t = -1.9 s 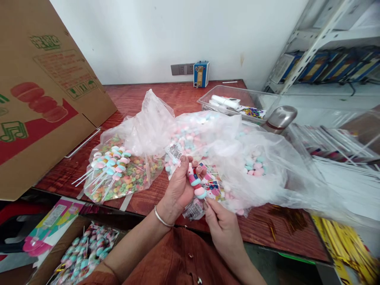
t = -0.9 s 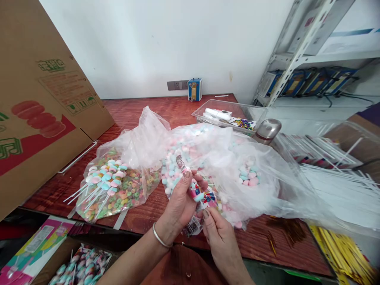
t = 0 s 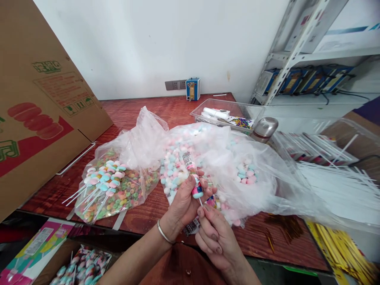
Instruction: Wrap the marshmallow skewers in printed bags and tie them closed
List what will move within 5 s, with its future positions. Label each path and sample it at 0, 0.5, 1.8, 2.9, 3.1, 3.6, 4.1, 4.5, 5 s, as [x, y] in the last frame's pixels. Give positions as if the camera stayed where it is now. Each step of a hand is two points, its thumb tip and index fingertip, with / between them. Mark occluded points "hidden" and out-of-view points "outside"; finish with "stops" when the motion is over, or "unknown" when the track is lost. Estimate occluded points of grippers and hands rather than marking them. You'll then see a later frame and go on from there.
pastel marshmallow skewer: [196, 185] [196, 180] [192, 184] [195, 183] [195, 183] [196, 183] [192, 182] [195, 175] [201, 175]
printed clear candy bag: [192, 173] [193, 176] [189, 179] [192, 174] [191, 175] [193, 174] [191, 177] [195, 174] [201, 175]
left hand: [194, 174]/[201, 174] [196, 173]/[198, 171] [187, 169]/[193, 175] [191, 171]/[199, 177] [193, 172]/[199, 177] [192, 173]/[202, 178] [192, 170]/[196, 170] [204, 182]/[206, 176] [208, 190]/[214, 186]
right hand: [206, 205]/[200, 215] [208, 204]/[205, 205] [204, 207]/[201, 212] [206, 202]/[200, 213] [204, 203]/[198, 208] [204, 203]/[199, 210] [200, 211]/[197, 219] [204, 201]/[199, 204] [206, 201]/[201, 197]

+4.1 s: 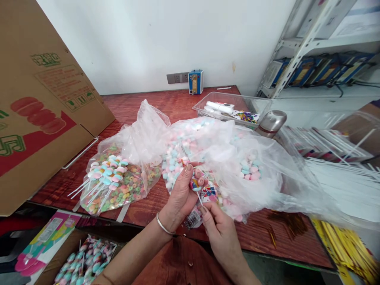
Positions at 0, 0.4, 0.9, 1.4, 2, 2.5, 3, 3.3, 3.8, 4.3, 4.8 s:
pastel marshmallow skewer: [193, 177] [196, 170] [203, 170] [197, 171] [201, 175] [203, 179] [204, 181] [208, 183] [231, 202] [229, 191] [220, 173]
printed clear candy bag: [192, 173] [196, 169] [203, 170] [197, 171] [201, 175] [203, 179] [204, 180] [208, 183] [233, 202] [231, 190] [221, 171]
gold twist tie: hidden hidden hidden hidden hidden hidden hidden hidden [282, 221] [215, 195] [212, 184]
left hand: [193, 165]/[198, 165] [205, 177]/[208, 172] [210, 185]/[216, 182] [210, 187]/[214, 188] [210, 193]/[212, 194] [211, 199]/[209, 198] [209, 197]/[205, 195] [213, 200]/[209, 196] [213, 198]/[218, 207] [210, 196]/[217, 194] [214, 185]/[212, 189]
right hand: [201, 206]/[198, 214] [205, 196]/[200, 199] [208, 196]/[202, 192] [206, 196]/[203, 192] [209, 197]/[205, 202] [232, 219]/[228, 221] [291, 235]/[290, 234] [287, 229]/[287, 235] [279, 219]/[277, 222] [217, 200]/[214, 205] [216, 187]/[217, 188]

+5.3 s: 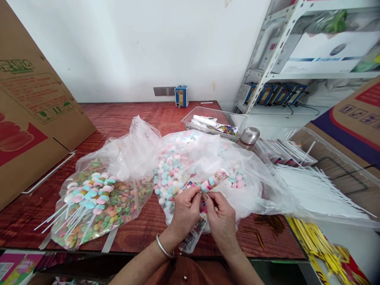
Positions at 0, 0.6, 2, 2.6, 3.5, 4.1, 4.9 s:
gold twist tie: [204, 192] [224, 191] hidden hidden hidden hidden hidden
printed clear candy bag: [191, 237] [191, 237] [191, 237] [190, 210] [193, 192] [188, 203] [181, 201]
left hand: [200, 193]/[206, 193] [195, 206]/[206, 210] [133, 263]/[135, 269] [183, 210]/[187, 210] [195, 190]/[196, 189] [191, 196]/[189, 204] [176, 196]/[173, 198]
right hand: [206, 196]/[204, 199] [220, 192]/[219, 197] [203, 215]/[199, 202] [204, 203]/[200, 196] [207, 201]/[208, 196] [202, 204]/[209, 221] [205, 209]/[203, 206]

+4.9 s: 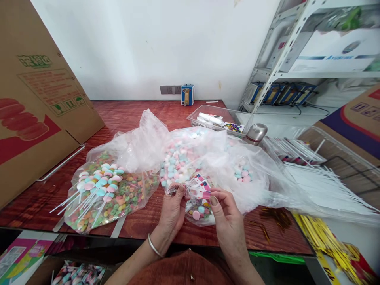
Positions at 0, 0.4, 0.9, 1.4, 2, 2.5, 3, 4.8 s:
printed clear candy bag: [189, 191] [193, 193] [192, 195] [192, 196] [193, 192] [150, 223] [68, 276] [176, 190]
left hand: [184, 186]/[181, 188] [193, 191]/[191, 190] [195, 192]/[193, 193] [196, 192]/[196, 191] [193, 187]/[196, 186] [141, 206]/[146, 213] [51, 259]/[62, 265] [177, 184]/[177, 186]
right hand: [213, 198]/[210, 196] [209, 195]/[202, 192] [210, 198]/[206, 208] [203, 205]/[199, 200] [203, 207]/[201, 200] [176, 197]/[174, 194] [111, 201]/[114, 205] unknown

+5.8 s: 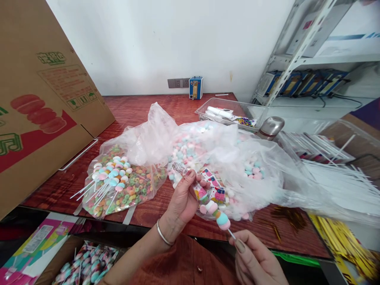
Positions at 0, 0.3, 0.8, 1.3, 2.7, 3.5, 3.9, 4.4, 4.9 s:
printed clear candy bag: [190, 180] [191, 180] [192, 174] [198, 182] [201, 177] [196, 177] [198, 179] [200, 181] [200, 177]
pastel marshmallow skewer: [214, 210] [208, 204] [204, 201] [207, 196] [208, 196] [208, 194] [207, 194] [211, 194] [215, 193]
left hand: [195, 173]/[194, 176] [197, 170]/[195, 174] [198, 171]/[199, 179] [201, 175]/[206, 183] [201, 173]/[208, 182] [200, 172]/[202, 172] [195, 167]/[200, 174] [204, 173]/[206, 176] [207, 175]/[207, 172]
right hand: [236, 239]/[227, 245] [226, 238]/[223, 233] [218, 224]/[212, 233] [218, 215]/[214, 226] [217, 216]/[214, 226] [218, 211]/[213, 221] [218, 215]/[214, 225] [224, 218]/[219, 213] [227, 215]/[225, 217]

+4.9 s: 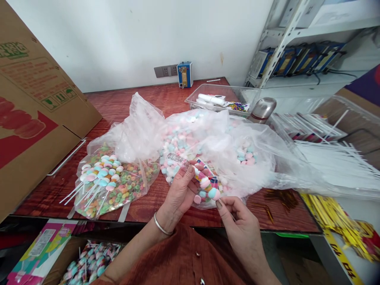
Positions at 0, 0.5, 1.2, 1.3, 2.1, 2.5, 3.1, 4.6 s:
printed clear candy bag: [189, 169] [192, 170] [194, 169] [194, 169] [192, 173] [195, 171] [199, 165] [193, 165]
left hand: [196, 166]/[196, 163] [195, 166]/[202, 171] [196, 166]/[204, 171] [196, 166]/[204, 172] [194, 161]/[195, 165] [194, 161]/[202, 169] [198, 167]/[204, 167] [197, 163]/[201, 163]
right hand: [218, 203]/[217, 205] [214, 206]/[212, 216] [218, 206]/[217, 204] [218, 206]/[217, 204] [215, 205]/[214, 211] [216, 199]/[213, 209] [215, 202]/[212, 207] [214, 202]/[205, 209]

